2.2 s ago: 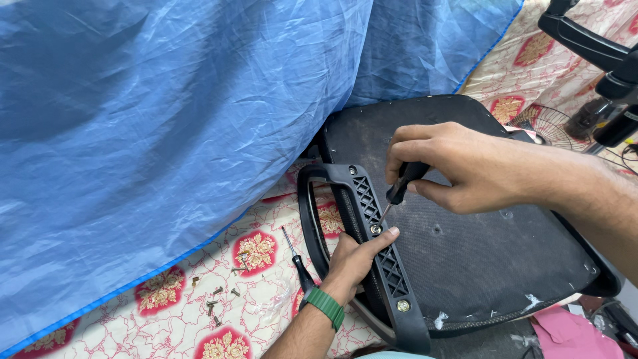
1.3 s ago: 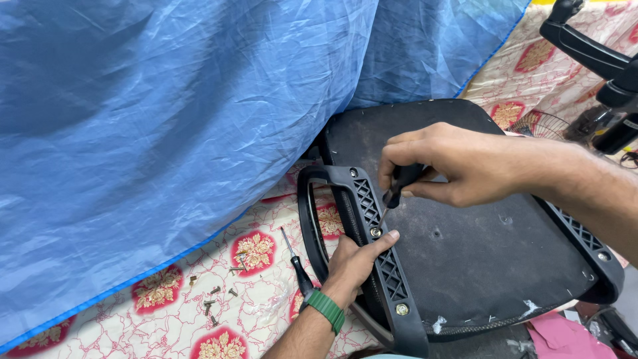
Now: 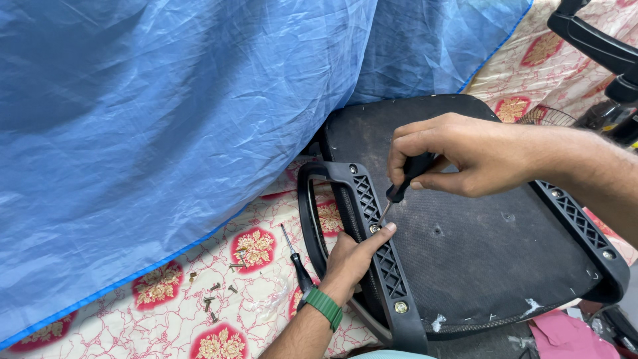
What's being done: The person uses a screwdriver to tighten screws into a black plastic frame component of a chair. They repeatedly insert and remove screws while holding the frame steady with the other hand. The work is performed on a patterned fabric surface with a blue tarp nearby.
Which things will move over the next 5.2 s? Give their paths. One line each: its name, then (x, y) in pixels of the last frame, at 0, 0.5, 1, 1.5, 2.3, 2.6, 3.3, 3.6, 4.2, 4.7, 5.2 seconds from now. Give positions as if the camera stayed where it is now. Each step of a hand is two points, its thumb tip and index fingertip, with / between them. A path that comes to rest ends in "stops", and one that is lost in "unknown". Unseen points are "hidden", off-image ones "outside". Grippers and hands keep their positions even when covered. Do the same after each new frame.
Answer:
large black-handled screwdriver: (398, 191) (393, 191) (390, 186) (393, 188) (389, 195) (389, 191) (398, 186) (402, 187) (399, 189) (406, 181) (396, 128)
left hand: (390, 228)/(366, 237) (393, 231)/(374, 236) (393, 232)/(372, 237) (392, 231)/(375, 243) (385, 232)/(368, 237) (387, 231)/(371, 237) (392, 230)/(375, 239) (391, 229)/(379, 240) (391, 229)/(380, 235) (391, 230)/(376, 234) (350, 166)/(358, 188)
right hand: (419, 187)/(402, 181) (409, 191)/(390, 181) (393, 183)/(383, 165) (386, 185)/(390, 156) (400, 191)/(388, 174) (391, 187)/(385, 164) (385, 165)/(410, 152) (385, 162)/(428, 145) (389, 176)/(407, 155) (400, 151)/(439, 136) (405, 114)/(418, 96)

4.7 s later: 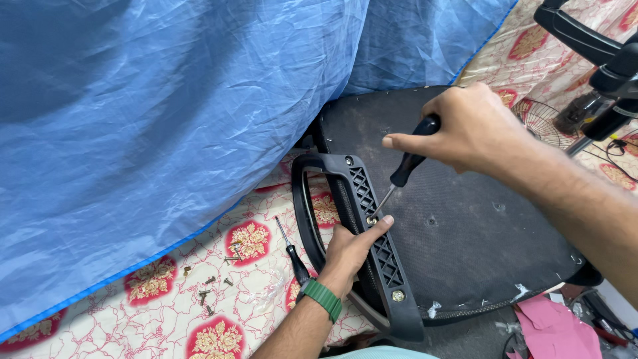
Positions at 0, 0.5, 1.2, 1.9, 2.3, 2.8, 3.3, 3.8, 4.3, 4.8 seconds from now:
large black-handled screwdriver: (403, 173) (393, 120) (381, 117) (370, 119) (369, 113) (372, 117) (377, 115) (380, 117) stops
left hand: (388, 222)/(372, 226) (346, 160)/(353, 182) (346, 159)/(341, 181) (348, 159)/(345, 185) (347, 158)/(344, 179) (348, 159)/(345, 185) (348, 160)/(346, 187) (353, 161)/(347, 178) (349, 160)/(337, 181) (349, 161)/(339, 184)
right hand: (397, 143)/(435, 128) (402, 106)/(414, 88) (387, 106)/(391, 84) (359, 109)/(370, 89) (365, 105)/(364, 82) (356, 104)/(378, 87) (376, 102)/(376, 88) (377, 104)/(377, 90) (379, 103)/(380, 88) (382, 103)/(382, 90)

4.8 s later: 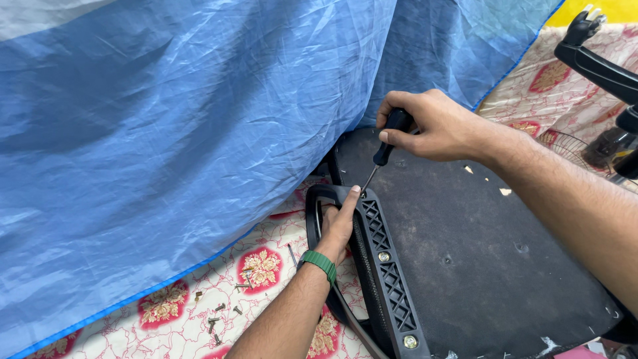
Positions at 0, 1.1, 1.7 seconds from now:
large black-handled screwdriver: (384, 153) (369, 148) (374, 149)
right hand: (383, 137)/(384, 125) (356, 133)/(372, 119) (371, 140)/(373, 122)

